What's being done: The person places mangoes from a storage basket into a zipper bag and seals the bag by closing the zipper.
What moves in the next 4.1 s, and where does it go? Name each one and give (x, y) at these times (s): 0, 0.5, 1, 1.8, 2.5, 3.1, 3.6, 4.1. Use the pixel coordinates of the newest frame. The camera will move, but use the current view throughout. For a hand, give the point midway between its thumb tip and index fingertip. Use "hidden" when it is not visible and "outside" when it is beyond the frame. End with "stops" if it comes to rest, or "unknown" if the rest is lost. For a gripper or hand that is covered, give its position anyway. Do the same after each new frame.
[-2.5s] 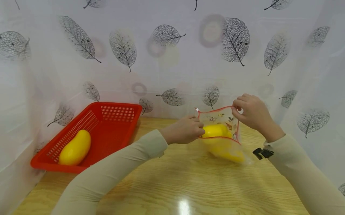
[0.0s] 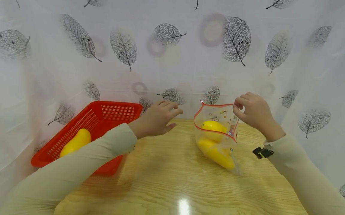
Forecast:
yellow mango: (77, 142) (77, 142) (77, 142) (77, 142) (77, 142) (80, 147) (83, 151) (84, 151)
left hand: (179, 120) (153, 115) (127, 111) (110, 122) (97, 132) unknown

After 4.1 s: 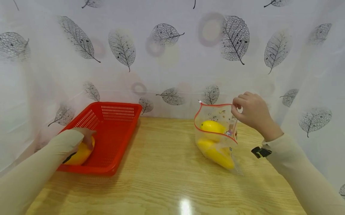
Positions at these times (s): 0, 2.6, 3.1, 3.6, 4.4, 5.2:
yellow mango: (81, 152) (95, 143) (100, 141) (99, 141) (99, 140) (103, 138)
left hand: (94, 141) (101, 138) (105, 136) (104, 138) (97, 142) (102, 140)

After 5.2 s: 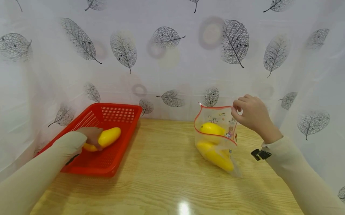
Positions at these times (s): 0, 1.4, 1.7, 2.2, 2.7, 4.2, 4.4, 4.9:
yellow mango: (103, 139) (104, 138) (101, 136) (98, 130) (98, 129) (107, 120) (109, 119) (117, 118)
left hand: (102, 141) (103, 141) (101, 138) (97, 135) (98, 133) (105, 122) (108, 121) (115, 121)

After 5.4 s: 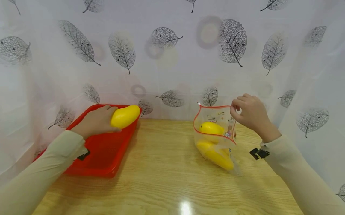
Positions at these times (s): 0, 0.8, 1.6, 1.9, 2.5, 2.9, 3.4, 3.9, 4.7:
yellow mango: (122, 118) (132, 118) (143, 122) (149, 125) (159, 133) (163, 135) (170, 128) (176, 120) (194, 118)
left hand: (119, 121) (129, 120) (139, 123) (144, 127) (155, 133) (159, 134) (164, 128) (171, 119) (189, 115)

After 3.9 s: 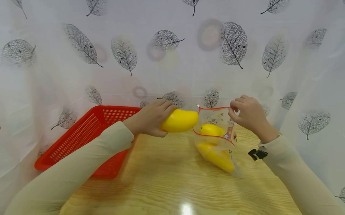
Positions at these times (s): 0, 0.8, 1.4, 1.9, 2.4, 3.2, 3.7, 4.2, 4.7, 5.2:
yellow mango: (177, 121) (195, 119) (204, 122) (209, 124) (211, 125) (213, 127) (210, 127) (213, 129) stops
left hand: (172, 120) (190, 117) (199, 118) (205, 120) (208, 122) (211, 126) (202, 125) (207, 128) (200, 116) (200, 116)

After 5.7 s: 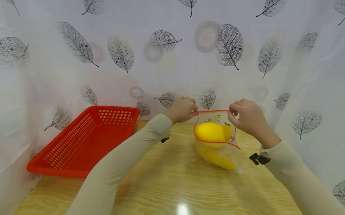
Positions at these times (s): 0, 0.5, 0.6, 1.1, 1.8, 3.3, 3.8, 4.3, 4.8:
yellow mango: (212, 133) (212, 132) (212, 132) (210, 132) (219, 127) (226, 130) stops
clear bag with red zipper: (217, 140) (217, 140) (216, 140) (215, 140) (215, 133) (215, 136) stops
yellow mango: hidden hidden hidden hidden (199, 127) (201, 136) stops
left hand: (197, 115) (196, 114) (195, 114) (190, 112) (193, 103) (185, 114) (181, 115) stops
right hand: (231, 114) (232, 123) (232, 128) (226, 146) (251, 123) (251, 115) (249, 114) (246, 112) (220, 108)

